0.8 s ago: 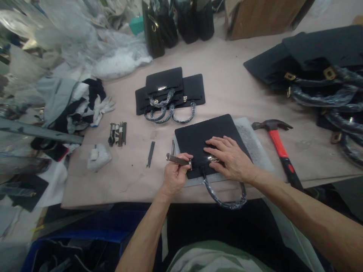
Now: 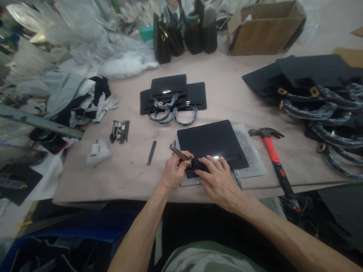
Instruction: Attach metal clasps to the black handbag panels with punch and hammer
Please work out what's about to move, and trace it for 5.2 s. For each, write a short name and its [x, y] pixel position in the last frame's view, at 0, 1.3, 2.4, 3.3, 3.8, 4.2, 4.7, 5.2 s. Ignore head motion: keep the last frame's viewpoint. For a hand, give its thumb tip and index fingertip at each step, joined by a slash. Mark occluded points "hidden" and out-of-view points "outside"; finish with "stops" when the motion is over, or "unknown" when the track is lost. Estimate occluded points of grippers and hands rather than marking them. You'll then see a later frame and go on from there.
claw hammer with red and black handle: [275, 159] [281, 162] [283, 149] [283, 157] stops
two-pronged metal punch: [180, 154] [194, 159] [194, 159] [201, 145] [211, 144] [210, 143] [211, 144] [218, 147]
left hand: [189, 160]/[189, 158] [195, 165]/[198, 163] [194, 165]/[197, 164] [213, 152]/[212, 149] [223, 151]/[222, 148] [222, 150]/[221, 147] [223, 152]/[222, 149] [227, 155]/[229, 151]
right hand: [203, 178]/[194, 172] [273, 160]/[279, 165] [288, 158]/[292, 172] [235, 164]/[238, 155] [243, 170]/[236, 162] [233, 153]/[235, 155] [228, 155]/[233, 153] [234, 153]/[236, 153]

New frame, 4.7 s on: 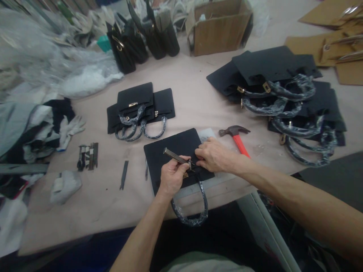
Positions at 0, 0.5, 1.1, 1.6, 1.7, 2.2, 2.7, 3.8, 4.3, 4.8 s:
claw hammer with red and black handle: [244, 151] [244, 151] [244, 151] [244, 151] [244, 151] [244, 151] [244, 151] [247, 159] [323, 171] [273, 204]
two-pronged metal punch: [177, 157] [184, 161] [190, 161] [195, 164] [193, 163] [191, 159] [191, 159] [200, 168] [204, 166] [202, 172]
left hand: [188, 164]/[189, 159] [192, 167]/[194, 162] [194, 166]/[197, 161] [198, 167]/[201, 164] [197, 166]/[199, 164] [195, 165]/[199, 162] [196, 165]/[199, 162] [201, 169]/[204, 167] [202, 170]/[206, 168] [202, 170]/[205, 172]
right hand: [198, 163]/[202, 160] [202, 161]/[203, 160] [206, 160]/[204, 160] [214, 164]/[208, 161] [219, 171]/[212, 168] [215, 180]/[201, 177] [216, 181]/[202, 176] [250, 173]/[249, 165] [294, 189]/[298, 195] [320, 222]/[321, 224]

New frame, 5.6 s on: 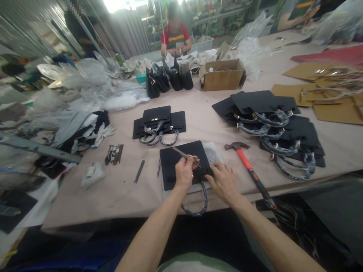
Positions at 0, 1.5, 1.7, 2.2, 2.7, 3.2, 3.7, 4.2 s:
two-pronged metal punch: [184, 155] [132, 172] [132, 172] [132, 172] [132, 172] [132, 172] [131, 170] [130, 166]
left hand: [190, 157]/[193, 158] [166, 183]/[170, 184] [163, 186]/[171, 183] [167, 190]/[174, 183] [154, 170]/[152, 168] [148, 167]/[147, 168] [133, 177]/[132, 171] [142, 175]/[140, 174]
right hand: [206, 174]/[208, 167] [204, 175]/[199, 179] [205, 177]/[199, 180] [197, 178]/[194, 175] [190, 182]/[190, 170] stops

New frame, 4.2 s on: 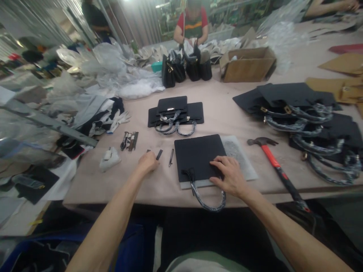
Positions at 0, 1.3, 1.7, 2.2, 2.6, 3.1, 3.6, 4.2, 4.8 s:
two-pronged metal punch: [148, 153] [146, 161] stops
flat dark metal punch: [158, 156] [192, 162] [193, 164] [190, 161] [189, 160] [187, 160] [190, 162] [196, 160] [194, 160]
left hand: [158, 164]/[156, 163] [197, 165]/[198, 164] [198, 167]/[199, 165] [196, 164]/[197, 163] [195, 163]/[195, 162] [194, 163]/[193, 162] [196, 166]/[197, 165] stops
right hand: [210, 177]/[211, 164] [211, 178]/[211, 164] [211, 177]/[210, 164] [211, 175]/[209, 166] [203, 165]/[205, 163] [202, 165]/[204, 162] [200, 164]/[205, 162] [206, 163]/[205, 162] [213, 177]/[203, 173]

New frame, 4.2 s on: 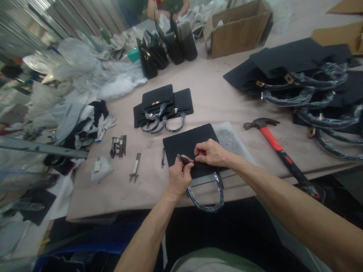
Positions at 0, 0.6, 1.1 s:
right hand: [197, 159]/[196, 158] [206, 174]/[196, 171] [208, 174]/[196, 172]

